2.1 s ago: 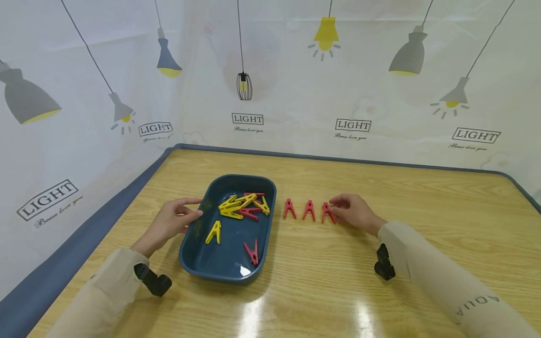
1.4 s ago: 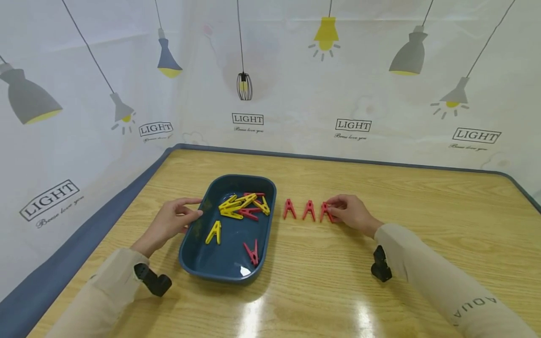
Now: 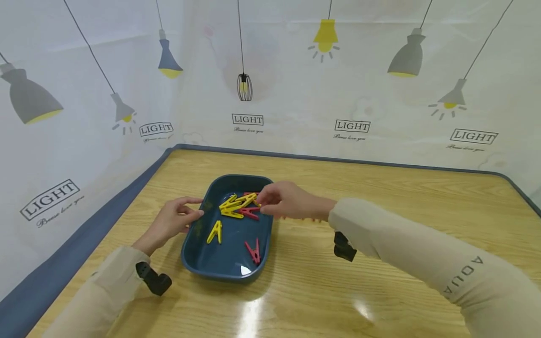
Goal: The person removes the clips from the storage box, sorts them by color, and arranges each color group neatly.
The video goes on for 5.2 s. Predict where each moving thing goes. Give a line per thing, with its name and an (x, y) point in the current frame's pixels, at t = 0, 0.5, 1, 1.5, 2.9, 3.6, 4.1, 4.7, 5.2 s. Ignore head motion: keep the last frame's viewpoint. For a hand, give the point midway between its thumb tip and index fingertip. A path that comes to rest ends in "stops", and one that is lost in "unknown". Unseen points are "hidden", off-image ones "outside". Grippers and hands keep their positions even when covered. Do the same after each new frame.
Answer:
red clip: (254, 252) (254, 252) (254, 252) (254, 252) (235, 245) stops
right hand: (261, 207) (240, 217) (237, 232) (242, 241) (234, 228) (234, 239) stops

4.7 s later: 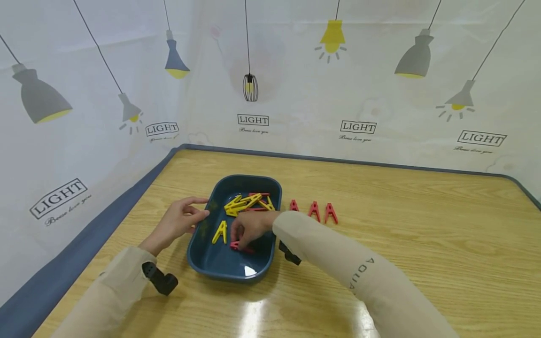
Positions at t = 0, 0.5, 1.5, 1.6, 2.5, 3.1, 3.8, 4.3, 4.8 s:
red clip: (240, 246) (241, 246) (273, 194) (285, 192) (354, 200) (350, 212) stops
right hand: (239, 242) (239, 240) (270, 193) (281, 189) (348, 194) (346, 202) (346, 206) stops

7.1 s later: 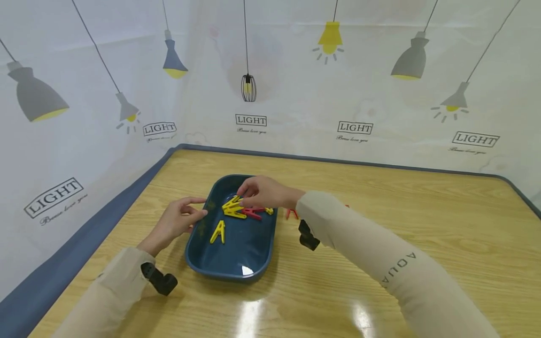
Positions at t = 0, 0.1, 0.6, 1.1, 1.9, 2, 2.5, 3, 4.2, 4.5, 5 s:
red clip: (253, 213) (253, 213) (253, 213) (253, 215) (249, 220) (249, 220) (246, 224) (245, 227) (242, 228) (245, 219) (268, 205)
right hand: (242, 199) (240, 201) (244, 206) (244, 208) (246, 214) (246, 215) (246, 219) (245, 223) (241, 219) (243, 211) (266, 195)

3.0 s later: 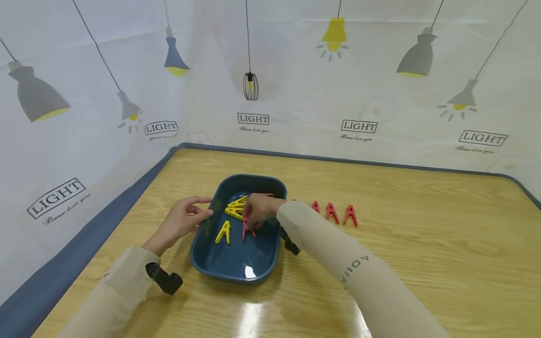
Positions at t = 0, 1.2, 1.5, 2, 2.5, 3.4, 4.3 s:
red clip: (248, 227) (244, 229) (248, 220) (271, 206) (320, 191) (370, 207) (371, 216)
right hand: (248, 223) (243, 219) (246, 211) (268, 195) (315, 183) (365, 196) (365, 204)

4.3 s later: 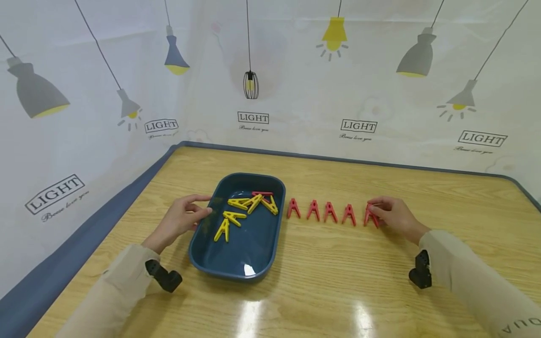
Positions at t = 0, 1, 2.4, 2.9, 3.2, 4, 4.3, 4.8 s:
right hand: (364, 203) (366, 207) (306, 190) (266, 188) (255, 185) (252, 189) (254, 189) (254, 194)

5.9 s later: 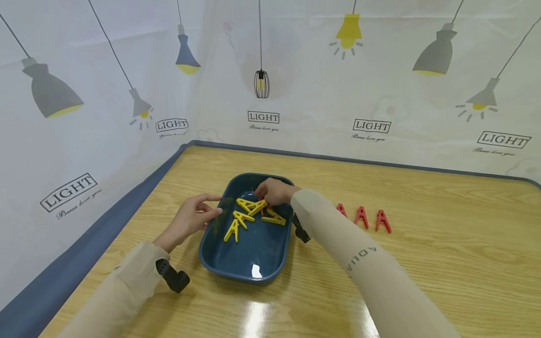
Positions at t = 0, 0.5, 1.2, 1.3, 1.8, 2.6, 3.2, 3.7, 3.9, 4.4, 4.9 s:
red clip: (262, 200) (260, 203) (260, 207) (260, 207) (259, 206) (260, 207) (268, 198) (316, 192) (336, 195) (375, 199) (405, 208)
right hand: (262, 196) (259, 201) (259, 205) (259, 204) (257, 202) (256, 200) (266, 190) (312, 186) (331, 188) (369, 190) (396, 198)

